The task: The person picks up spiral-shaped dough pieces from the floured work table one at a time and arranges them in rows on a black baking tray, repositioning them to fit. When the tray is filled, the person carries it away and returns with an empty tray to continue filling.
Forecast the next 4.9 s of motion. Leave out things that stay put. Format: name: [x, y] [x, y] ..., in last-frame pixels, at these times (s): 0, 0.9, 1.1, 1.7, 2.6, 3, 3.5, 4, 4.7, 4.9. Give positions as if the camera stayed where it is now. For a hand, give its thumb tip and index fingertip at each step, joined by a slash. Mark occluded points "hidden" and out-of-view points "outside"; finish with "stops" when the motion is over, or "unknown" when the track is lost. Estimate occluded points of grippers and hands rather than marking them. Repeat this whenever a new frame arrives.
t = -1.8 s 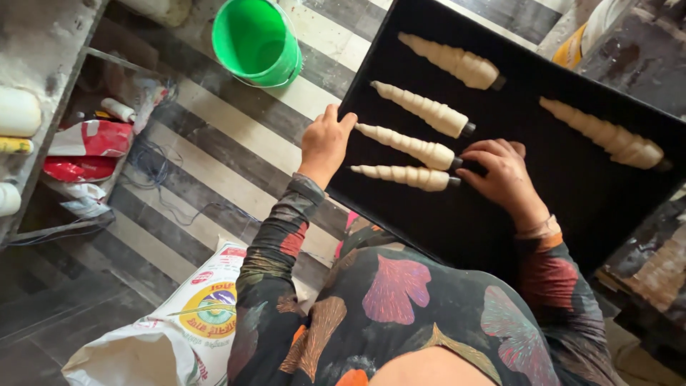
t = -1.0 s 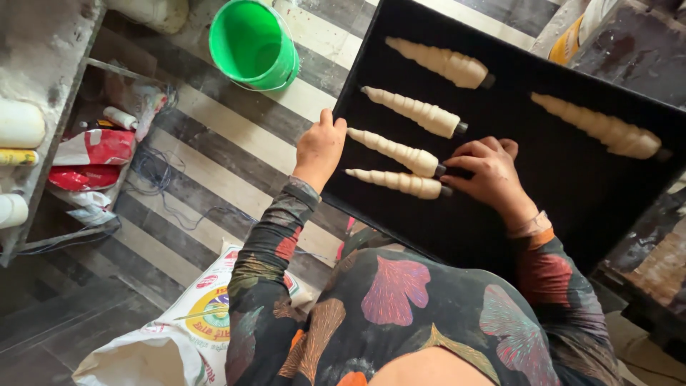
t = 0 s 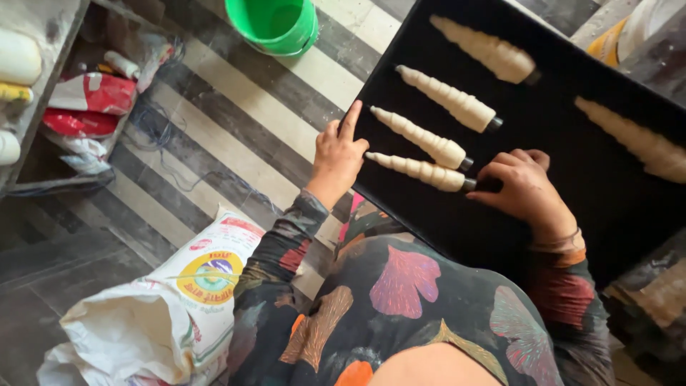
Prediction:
black baking tray: [525, 139] [523, 139] [523, 143] [527, 145] [476, 153] [470, 166] [498, 170] [481, 168] [468, 166] [453, 167]
spiral dough cone: [424, 139] [424, 139] [424, 139] [424, 139] [407, 149] [403, 152] [418, 148] [406, 149] [399, 150] [385, 154]
spiral dough cone: [422, 172] [410, 177] [407, 180] [407, 181] [413, 191] [385, 190] [405, 188] [396, 191] [391, 193] [376, 197]
left hand: [358, 156]/[360, 151] [353, 150]/[352, 145] [350, 149]/[352, 136] [352, 147]/[350, 146] [345, 148]/[329, 119] [350, 138]/[351, 133] [357, 134]/[355, 135] [345, 140]/[341, 139] [330, 143]/[326, 144] [314, 148]/[313, 147]
right hand: [472, 199]/[484, 183] [454, 209]/[461, 198] [449, 212]/[457, 202] [442, 214]/[453, 205] [450, 217]/[452, 209] [475, 216]/[468, 187] [627, 257]/[676, 246] [609, 246]/[650, 220] [612, 226]/[647, 203] [614, 229]/[646, 207]

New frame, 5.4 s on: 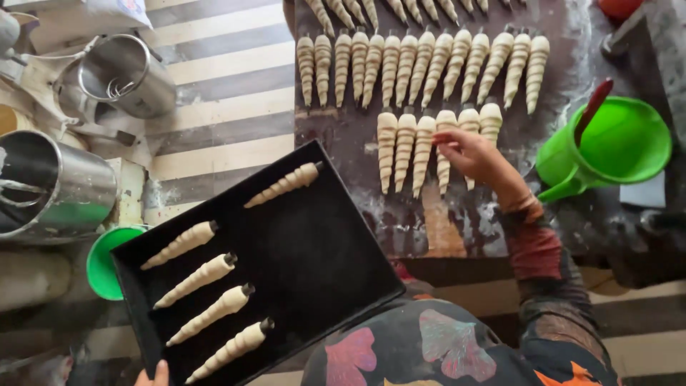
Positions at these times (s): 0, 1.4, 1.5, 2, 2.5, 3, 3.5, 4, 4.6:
black baking tray: [255, 273] [263, 273] [264, 272] [271, 272] [269, 280] [274, 294] [285, 293] stops
spiral dough cone: [212, 314] [221, 321] [221, 320] [226, 320] [229, 326] [232, 337] [247, 336] [250, 332] [248, 338]
spiral dough cone: [230, 351] [242, 355] [242, 355] [249, 352] [253, 358] [260, 368] [273, 368] stops
left hand: [169, 344]/[163, 340] [175, 367]/[170, 364] [176, 367]/[168, 368] [182, 368]/[176, 368] [185, 378]/[180, 381] outside outside [209, 385]/[204, 385] outside
right hand: [440, 147]/[433, 136] [428, 84]/[416, 101] [427, 86]/[414, 100] [418, 106]/[403, 96] [408, 111]/[396, 113] [399, 120]/[395, 127] [401, 134]/[400, 143] [416, 138]/[418, 151] [423, 127]/[423, 143]

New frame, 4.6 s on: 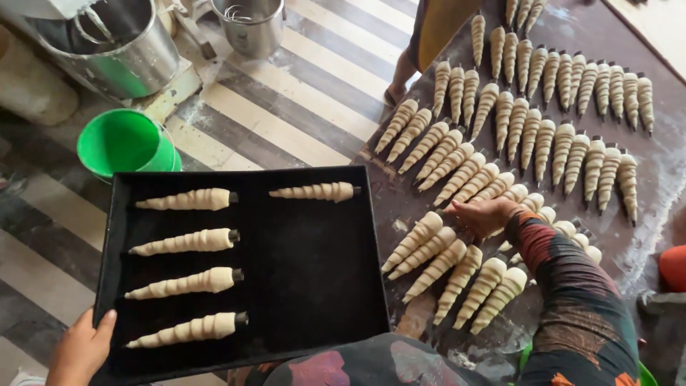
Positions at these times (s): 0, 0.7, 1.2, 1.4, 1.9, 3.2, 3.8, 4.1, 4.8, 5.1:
black baking tray: [244, 268] [245, 258] [248, 247] [259, 245] [249, 250] [267, 237] [276, 244] [278, 242] [330, 202] [340, 208]
spiral dough cone: [185, 284] [186, 277] [190, 264] [200, 265] [195, 268] [209, 254] [217, 267] [223, 264] [270, 219] [277, 214]
spiral dough cone: [189, 330] [191, 322] [195, 308] [204, 309] [202, 311] [213, 295] [224, 307] [232, 305] [272, 260] [272, 255]
spiral dough cone: [415, 239] [417, 232] [417, 226] [422, 226] [430, 221] [438, 223] [468, 199] [492, 160] [430, 175] [432, 194]
spiral dough cone: [427, 251] [426, 246] [426, 240] [434, 242] [443, 237] [449, 244] [474, 223] [486, 187] [419, 195] [419, 211]
spiral dough cone: [437, 268] [437, 262] [436, 255] [448, 258] [457, 256] [464, 262] [485, 245] [482, 216] [415, 215] [412, 227]
spiral dough cone: [459, 281] [458, 274] [459, 269] [466, 269] [464, 265] [480, 269] [492, 252] [468, 251] [409, 247] [398, 266]
left hand: [112, 311]/[103, 308] [115, 305]/[108, 302] [122, 290]/[114, 289] [131, 290]/[124, 289] [132, 292]/[123, 294] [145, 280]/[139, 278] [155, 296]/[150, 292] [160, 296]/[152, 294] [207, 233]/[201, 224] [216, 218]/[211, 215]
right hand: [452, 204]/[441, 217] [456, 195]/[440, 215] [451, 198]/[449, 212] [457, 200]/[453, 211] [466, 194]/[460, 203] [469, 200]/[462, 215] [517, 177]/[505, 187] [555, 165]/[517, 163] [489, 200]/[452, 193] [479, 226]/[441, 218]

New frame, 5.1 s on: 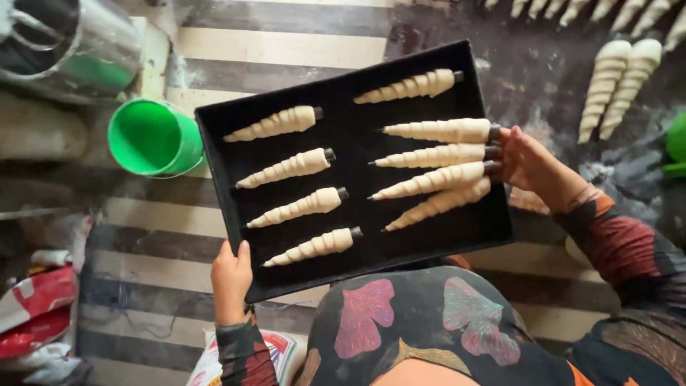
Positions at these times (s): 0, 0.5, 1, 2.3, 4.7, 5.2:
black baking tray: [356, 169] [357, 169] [354, 169] [354, 170] [495, 173] [474, 161]
spiral dough cone: [442, 131] [435, 140] [424, 134] [412, 136] [472, 144] [464, 144]
spiral dough cone: [434, 157] [429, 162] [426, 155] [407, 162] [495, 176] [484, 171]
spiral dough cone: [433, 180] [426, 187] [426, 183] [406, 189] [479, 199] [470, 198]
spiral dough cone: [442, 203] [436, 208] [439, 203] [424, 211] [483, 226] [476, 224]
right hand: [518, 125]/[470, 132] [484, 147]/[449, 152] [474, 159]/[452, 146] [493, 142]/[488, 123] [520, 179]/[531, 170] [525, 176]/[532, 168]

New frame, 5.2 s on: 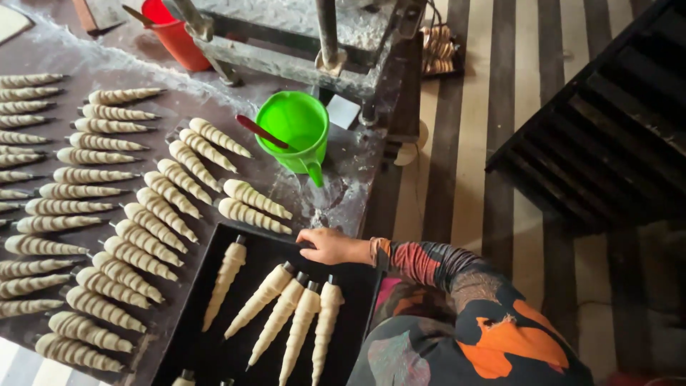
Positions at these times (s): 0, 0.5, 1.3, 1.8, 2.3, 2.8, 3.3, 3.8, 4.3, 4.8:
black baking tray: [257, 348] [269, 357] [267, 370] [246, 362] stops
spiral dough cone: [262, 298] [268, 290] [275, 297] [268, 297] [268, 294] [255, 288] [259, 288] [253, 279] [248, 284] [247, 285]
right hand: [304, 252]/[301, 241] [310, 248]/[306, 237] [309, 257]/[293, 236] [307, 263]/[292, 255] [299, 255]/[294, 254] [267, 242]/[268, 244] [272, 240]/[272, 242] [269, 231]/[264, 232] [272, 237]/[261, 239] [268, 248]/[265, 245]

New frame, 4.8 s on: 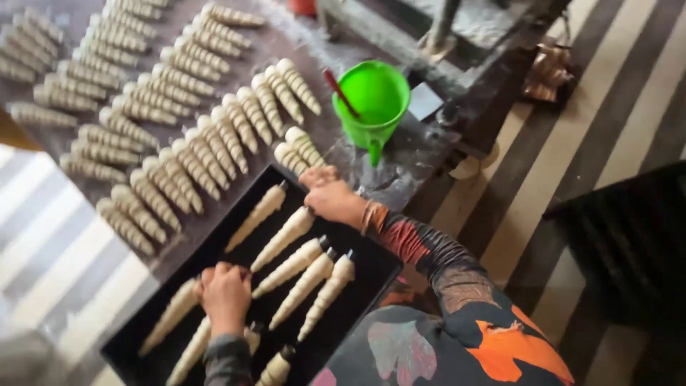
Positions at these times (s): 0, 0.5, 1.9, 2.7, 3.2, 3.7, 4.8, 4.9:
spiral dough cone: [292, 265] [292, 265] [282, 261] [282, 255] [351, 192] [361, 182] [349, 165] [349, 165]
spiral dough cone: [328, 293] [328, 293] [328, 293] [328, 293] [328, 293] [328, 293] [328, 293] [320, 263]
left hand: [250, 275]/[247, 276] [249, 270]/[244, 264] [231, 291]/[230, 295] [234, 287]/[233, 288] [299, 176]/[298, 179] [324, 159]/[328, 155] [265, 294]/[259, 291] [268, 300]/[259, 295]
right hand: [316, 211]/[313, 207] [376, 220]/[363, 185] [328, 244]/[322, 233] [324, 235]/[318, 231] [390, 219]/[393, 203] [389, 219]/[401, 209] [349, 223]/[349, 217] [340, 218]/[340, 212]

